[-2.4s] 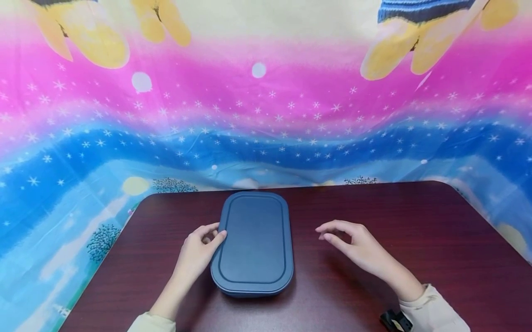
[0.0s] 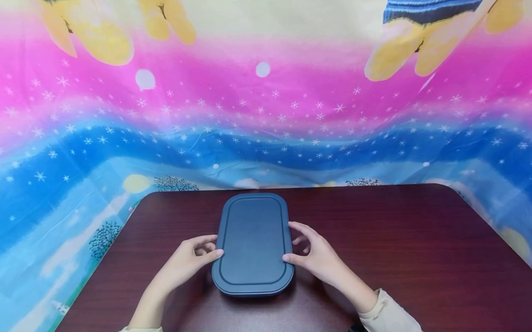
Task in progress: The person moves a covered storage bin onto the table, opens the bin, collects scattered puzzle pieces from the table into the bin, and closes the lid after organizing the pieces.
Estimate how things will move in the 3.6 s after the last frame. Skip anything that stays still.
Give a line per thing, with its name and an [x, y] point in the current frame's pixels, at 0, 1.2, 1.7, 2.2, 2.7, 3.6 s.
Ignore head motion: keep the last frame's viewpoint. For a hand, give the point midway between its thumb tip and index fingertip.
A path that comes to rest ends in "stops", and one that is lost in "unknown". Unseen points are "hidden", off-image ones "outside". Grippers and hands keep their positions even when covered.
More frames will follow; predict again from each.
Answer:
left hand: [223, 245] [222, 243] [223, 217] [231, 201] [232, 201] [226, 201]
right hand: [287, 240] [286, 240] [281, 218] [278, 201] [279, 200] [283, 198]

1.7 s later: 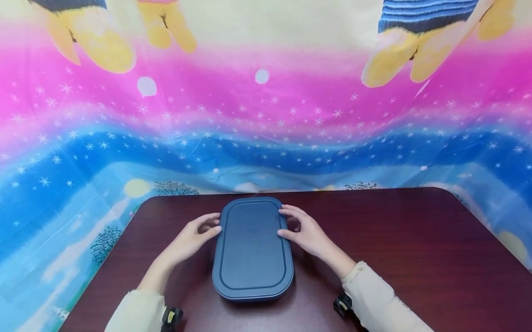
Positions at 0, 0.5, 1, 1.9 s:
left hand: [223, 221] [231, 205] [232, 205] [226, 204]
right hand: [281, 221] [278, 204] [279, 203] [283, 201]

